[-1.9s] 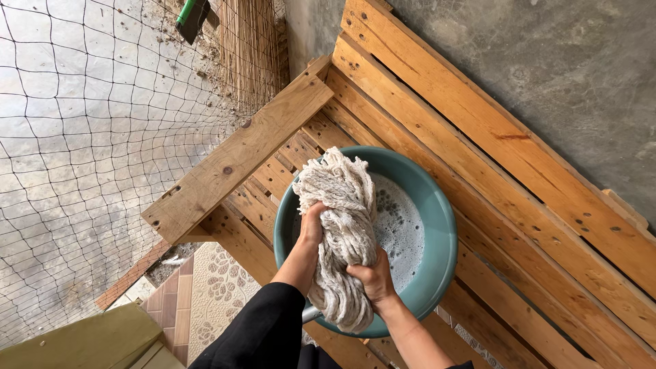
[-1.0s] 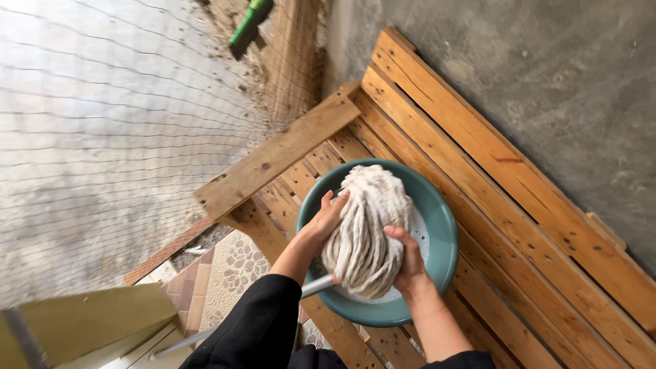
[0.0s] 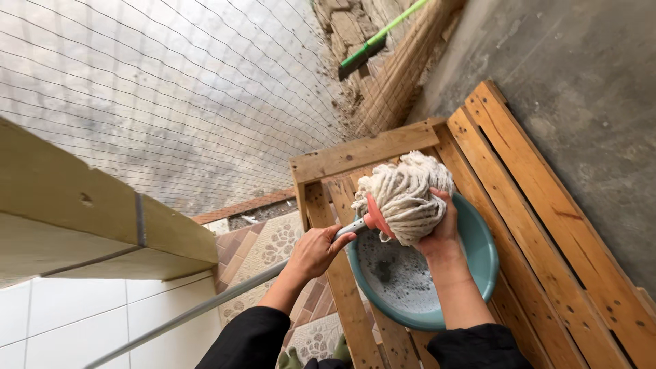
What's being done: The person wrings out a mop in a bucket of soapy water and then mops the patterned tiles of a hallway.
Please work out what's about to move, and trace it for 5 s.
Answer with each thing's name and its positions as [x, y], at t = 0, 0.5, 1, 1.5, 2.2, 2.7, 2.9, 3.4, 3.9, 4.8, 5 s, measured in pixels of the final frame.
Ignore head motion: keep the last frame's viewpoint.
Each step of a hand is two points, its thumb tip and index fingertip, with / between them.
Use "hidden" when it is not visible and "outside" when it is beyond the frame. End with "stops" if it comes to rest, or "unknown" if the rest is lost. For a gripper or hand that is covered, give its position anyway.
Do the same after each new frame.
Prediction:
string mop with grey handle: [384, 210] [351, 238] [251, 194] [275, 175] [314, 110] [404, 182] [450, 160] [549, 92] outside outside hidden
left hand: [355, 236]/[339, 241] [348, 248]/[317, 251] [338, 234]/[305, 225] [324, 230]/[318, 208] [350, 112]/[335, 145] outside/[495, 69] outside/[562, 53] outside unknown
right hand: [435, 186]/[407, 176] [414, 212]/[382, 207] [394, 242]/[384, 265] [316, 231]/[325, 226] [315, 218]/[319, 222] [359, 194]/[363, 209] [395, 174]/[398, 189] [491, 123]/[494, 134] [652, 156]/[653, 167] outside outside

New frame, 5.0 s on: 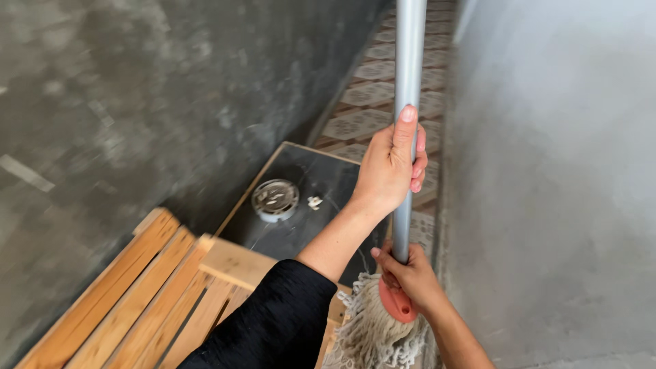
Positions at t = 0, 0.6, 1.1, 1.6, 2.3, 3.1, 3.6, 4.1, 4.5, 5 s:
string mop with grey handle: [402, 225] [403, 159] [411, 129] [422, 89] [424, 68] [436, 56] [438, 47] [434, 51] [442, 25] [432, 20]
left hand: [406, 109]/[420, 151] [426, 71]/[425, 108] [425, 61]/[424, 90] [438, 31]/[435, 56] [437, 17]/[437, 37] [441, 16]/[442, 33] [444, 11]/[446, 27] [437, 19]/[440, 31] [441, 14]/[440, 29] [429, 21]/[429, 35]
right hand: [375, 250]/[390, 268] [382, 178]/[391, 192] [396, 145]/[402, 154] [408, 103]/[412, 111] [415, 82]/[415, 88] [426, 69]/[426, 73] [429, 59]/[429, 63] [425, 67]/[426, 69] [426, 56]/[426, 56] [439, 5]/[440, 1]

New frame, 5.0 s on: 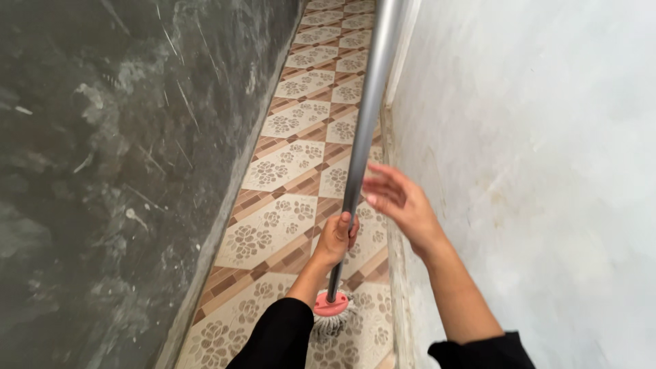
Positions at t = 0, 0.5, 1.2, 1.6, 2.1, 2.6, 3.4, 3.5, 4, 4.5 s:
string mop with grey handle: [353, 195] [345, 141] [343, 93] [348, 81] [346, 52] [345, 30] [348, 27] [348, 25] [352, 17] outside
left hand: [342, 217]/[350, 236] [340, 167]/[351, 184] [353, 113]/[347, 120] [357, 99]/[350, 109] [354, 68]/[349, 78] [353, 43]/[349, 53] [356, 42]/[349, 53] [356, 40]/[351, 50] [360, 34]/[351, 47] [342, 27]/[338, 33]
right hand: [370, 199]/[370, 169] [339, 81]/[340, 96] [342, 50]/[343, 60] [348, 43]/[349, 51] [346, 18]/[347, 23] outside/[347, 3] outside outside outside outside

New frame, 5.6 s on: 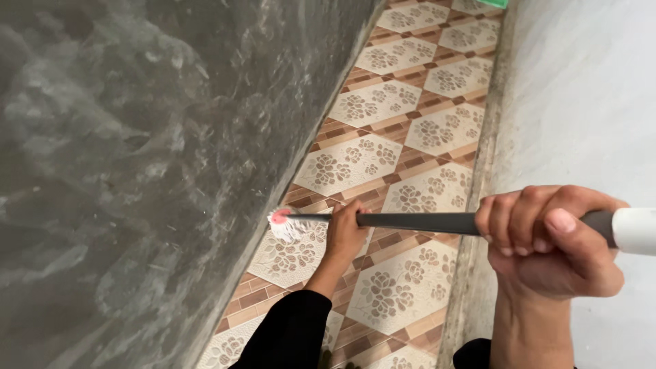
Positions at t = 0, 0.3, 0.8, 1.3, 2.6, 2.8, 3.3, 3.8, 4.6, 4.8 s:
string mop with grey handle: [410, 221] [381, 251] [397, 263] [464, 254] [501, 217] [494, 214] [475, 216] [500, 234] [386, 221] [371, 215]
left hand: [372, 215]/[362, 217] [366, 262]/[354, 252] [367, 262]/[359, 262] [421, 249]/[415, 249] [480, 244]/[463, 244] [474, 247]/[459, 243] [451, 242]/[452, 240] [458, 250]/[454, 249] [352, 228]/[348, 226] [340, 224]/[337, 222]
right hand: [549, 218]/[551, 251] [435, 254]/[445, 270] [478, 271]/[470, 285] [575, 258]/[581, 275] [594, 173]/[576, 184] [543, 174]/[551, 179] [534, 169]/[525, 185] [600, 201]/[587, 221] [446, 198]/[442, 215] [425, 189]/[424, 207]

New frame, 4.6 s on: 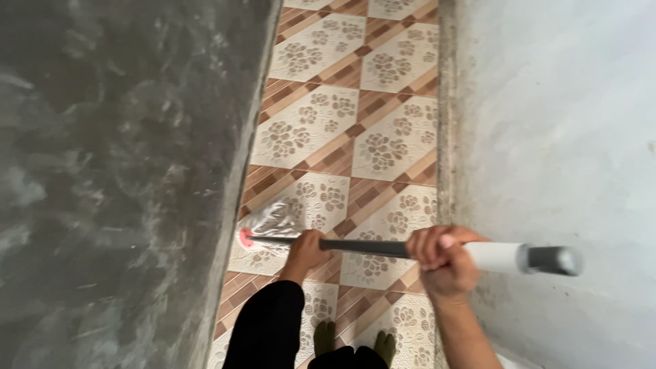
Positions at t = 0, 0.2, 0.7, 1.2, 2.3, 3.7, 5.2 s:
string mop with grey handle: [369, 247] [347, 244] [319, 233] [310, 236] [455, 267] [444, 207] [473, 215]
left hand: [330, 245]/[325, 242] [315, 243]/[311, 240] [297, 240]/[297, 243] [298, 237]/[293, 242] [422, 265]/[430, 257] [436, 224]/[432, 221] [441, 222]/[437, 219]
right hand: [449, 239]/[447, 262] [415, 233]/[419, 256] [364, 197]/[376, 220] [331, 201]/[353, 222] [579, 294]/[628, 321] [492, 214]/[508, 214] [582, 158]/[564, 189]

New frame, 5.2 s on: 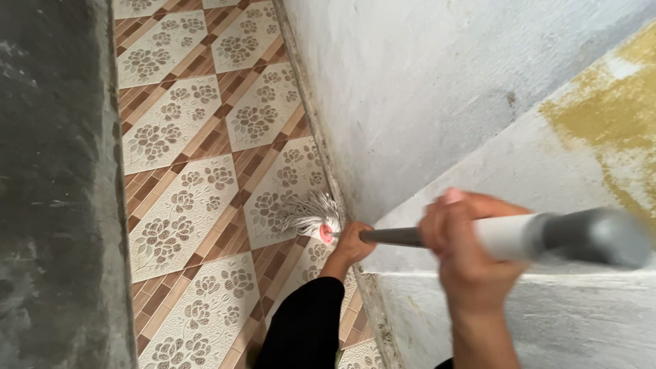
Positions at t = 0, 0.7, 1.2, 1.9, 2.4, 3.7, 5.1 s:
string mop with grey handle: [395, 237] [382, 249] [338, 265] [244, 298] [217, 300] [326, 231] [318, 189]
left hand: [378, 237]/[374, 234] [343, 252]/[339, 251] [313, 269]/[310, 269] [230, 300]/[228, 303] [217, 298]/[215, 299] [310, 244]/[311, 243] [334, 202]/[329, 201]
right hand: [447, 196]/[442, 232] [482, 212]/[487, 256] [412, 231]/[426, 272] [266, 276]/[286, 297] [205, 292]/[239, 291] [360, 217]/[398, 219] [288, 175]/[319, 183]

